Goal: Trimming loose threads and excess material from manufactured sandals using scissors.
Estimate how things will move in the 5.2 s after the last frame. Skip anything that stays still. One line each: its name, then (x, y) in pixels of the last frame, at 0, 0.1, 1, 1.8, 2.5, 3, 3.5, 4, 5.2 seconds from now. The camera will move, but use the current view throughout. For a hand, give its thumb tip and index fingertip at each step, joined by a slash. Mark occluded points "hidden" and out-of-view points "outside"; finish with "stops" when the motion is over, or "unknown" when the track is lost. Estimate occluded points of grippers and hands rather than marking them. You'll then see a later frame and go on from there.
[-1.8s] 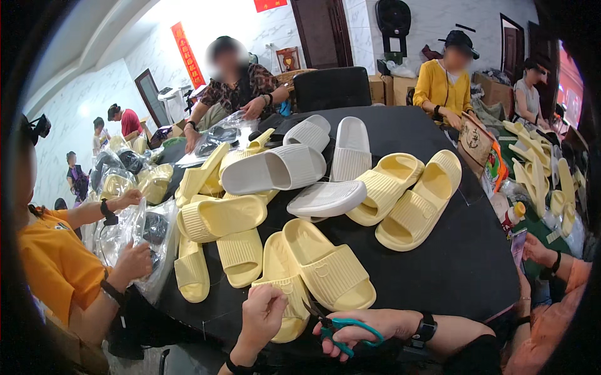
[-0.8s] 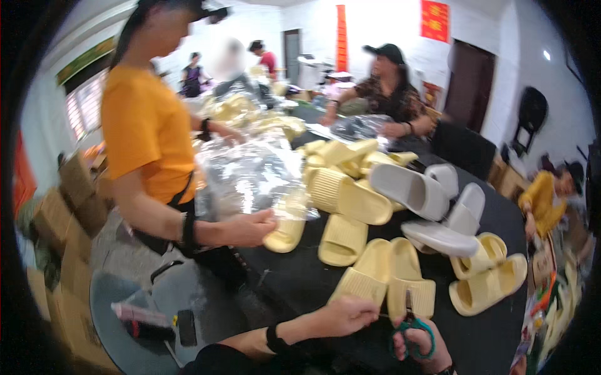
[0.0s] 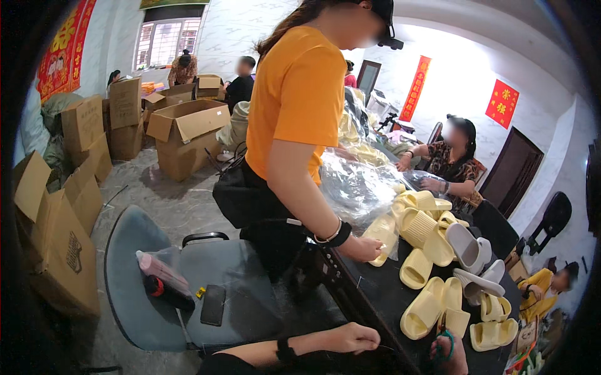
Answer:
left hand: (376, 345)/(373, 348) (358, 339)/(358, 341) (318, 357)/(323, 345) (314, 374)/(322, 363) (317, 374)/(326, 363) outside/(327, 366) (314, 363)/(318, 355) (273, 334)/(273, 328) (274, 332)/(273, 327)
right hand: (442, 337)/(436, 341) (441, 337)/(436, 336) (435, 336)/(438, 327) (435, 335)/(439, 326) (434, 333)/(438, 325) (435, 335)/(437, 331) (440, 334)/(440, 329) (439, 327)/(438, 323) (436, 328)/(436, 323)

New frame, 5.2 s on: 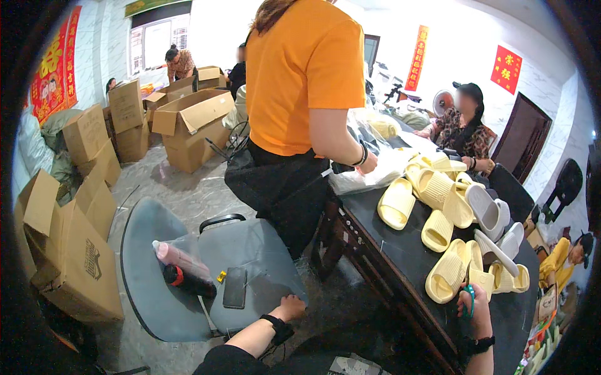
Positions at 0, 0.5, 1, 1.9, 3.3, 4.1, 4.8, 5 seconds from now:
teal-handled scissors: (469, 292) (470, 295) (474, 303) (470, 302) (470, 301) (472, 299) (473, 301) (475, 305)
left hand: (299, 310)/(298, 306) (301, 312)/(296, 305) (311, 311)/(305, 302) (313, 308)/(311, 308) (314, 310)/(311, 312) (315, 310)/(313, 311) (318, 310)/(315, 312) (320, 309)/(316, 309)
right hand: (462, 294)/(462, 288) (466, 292)/(463, 293) (468, 301)/(467, 295) (464, 304)/(464, 298) (464, 301)/(464, 297) (465, 300)/(465, 296) (465, 300)/(466, 296) (466, 303)/(467, 301)

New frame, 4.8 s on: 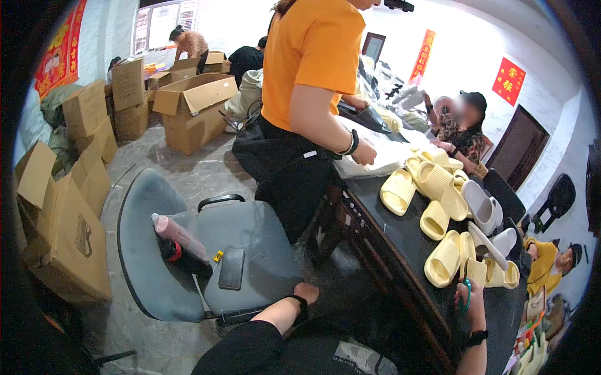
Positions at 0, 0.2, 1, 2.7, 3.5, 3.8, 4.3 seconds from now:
teal-handled scissors: (467, 287) (468, 291) (494, 272) (478, 284) (479, 286) (481, 290) (481, 291)
yellow slide sandal: (443, 259) (443, 259) (443, 259) (443, 259) (433, 250) (425, 236) (446, 218)
yellow slide sandal: (472, 263) (472, 263) (472, 263) (475, 265) (481, 268) (486, 268) (487, 261)
left hand: (313, 294)/(310, 296) (315, 293)/(310, 293) (432, 253)/(441, 243) (501, 221)/(494, 201) (426, 243)/(426, 229) (411, 218)/(411, 215) (439, 196)/(437, 194)
right hand: (460, 285)/(460, 282) (461, 288)/(460, 287) (491, 271)/(496, 264) (477, 286)/(481, 278) (478, 288)/(479, 277) (478, 292)/(481, 278) (474, 294)/(480, 278)

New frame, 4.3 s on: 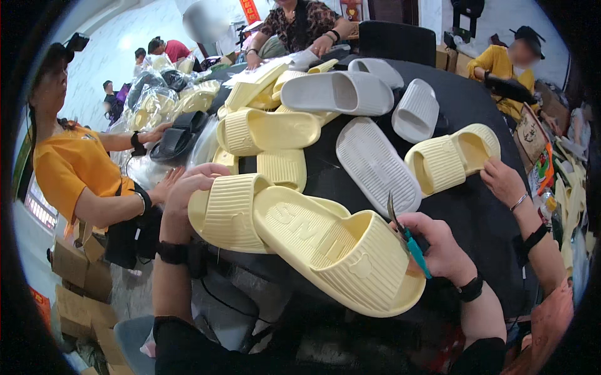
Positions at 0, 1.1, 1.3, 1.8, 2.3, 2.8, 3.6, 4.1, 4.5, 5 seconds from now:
teal-handled scissors: (409, 242) (417, 239) (403, 241) (399, 235) (495, 170) (467, 170) (355, 177) (411, 145) (406, 148) (360, 216)
yellow slide sandal: (242, 212) (267, 189) (269, 196) (282, 199) (397, 77) (449, 120) (446, 107) stops
yellow slide sandal: (340, 251) (348, 245) (348, 250) (350, 246) (443, 155) (448, 146) (459, 105) stops
light gray slide sandal: (377, 167) (377, 167) (377, 167) (377, 167) (377, 167) (377, 167) (377, 167) (419, 134) (403, 139) (415, 149)
left hand: (217, 190)/(224, 180) (249, 143)/(261, 137) (248, 150)/(261, 143) (261, 154)/(275, 151) (229, 170)/(249, 170) (108, 355)/(84, 260) (65, 287)/(55, 205) (77, 263)/(70, 189) (82, 248)/(77, 207) (285, 46)/(292, 37)
right hand: (398, 253)/(393, 224) (405, 243)/(403, 217) (399, 246)/(394, 220) (396, 241)/(393, 215) (472, 170)/(488, 144) (446, 168)/(456, 143) (341, 184)/(355, 161) (400, 149)/(418, 124) (397, 156)/(410, 133) (342, 227)/(340, 209)

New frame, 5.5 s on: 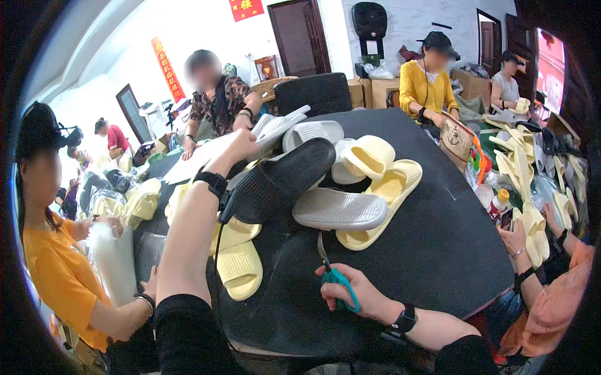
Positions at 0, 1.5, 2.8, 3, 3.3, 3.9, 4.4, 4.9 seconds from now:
teal-handled scissors: (332, 275) (334, 278) (330, 295) (321, 305) (322, 302) (322, 301) (326, 290) (335, 286)
light gray slide sandal: (268, 127) (152, 37) (246, 258) (274, 293) stops
light gray slide sandal: (286, 125) (186, 139) (312, 270) stops
left hand: (256, 144)/(252, 144) (120, 61)/(123, 69) (272, 260)/(271, 246) (267, 252)/(265, 248) (275, 256)/(273, 257) (288, 273)/(285, 276) (246, 262)/(251, 267) (123, 292)/(135, 308)
right hand: (322, 287)/(317, 274) (324, 293)/(320, 275) (328, 307)/(309, 294) (322, 315)/(302, 307) (324, 313)/(304, 309) (320, 312)/(304, 310) (322, 300)/(313, 299) (332, 289)/(321, 288)

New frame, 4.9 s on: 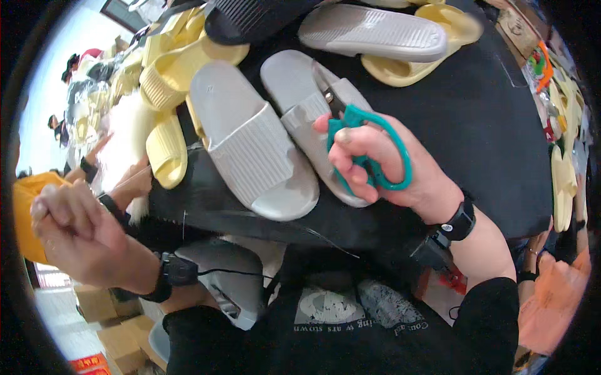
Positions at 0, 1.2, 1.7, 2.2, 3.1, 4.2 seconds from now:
teal-handled scissors: (352, 131) (334, 143) (391, 137) (411, 113) (471, 173) (418, 171)
light gray slide sandal: (252, 142) (237, 146) (251, 140) (248, 136) (268, 174) (247, 135)
light gray slide sandal: (315, 112) (315, 112) (325, 121) (340, 122) (376, 228) (357, 254)
left hand: (45, 195)/(58, 211) (222, 188)/(205, 160) (259, 138)/(257, 115) (279, 198)/(252, 139) (223, 169)/(222, 148) (179, 105)/(201, 99)
right hand: (346, 136)/(326, 132) (325, 162)/(310, 145) (380, 154)/(390, 124) (399, 130)/(406, 92) (468, 202)/(454, 153) (408, 206)/(400, 159)

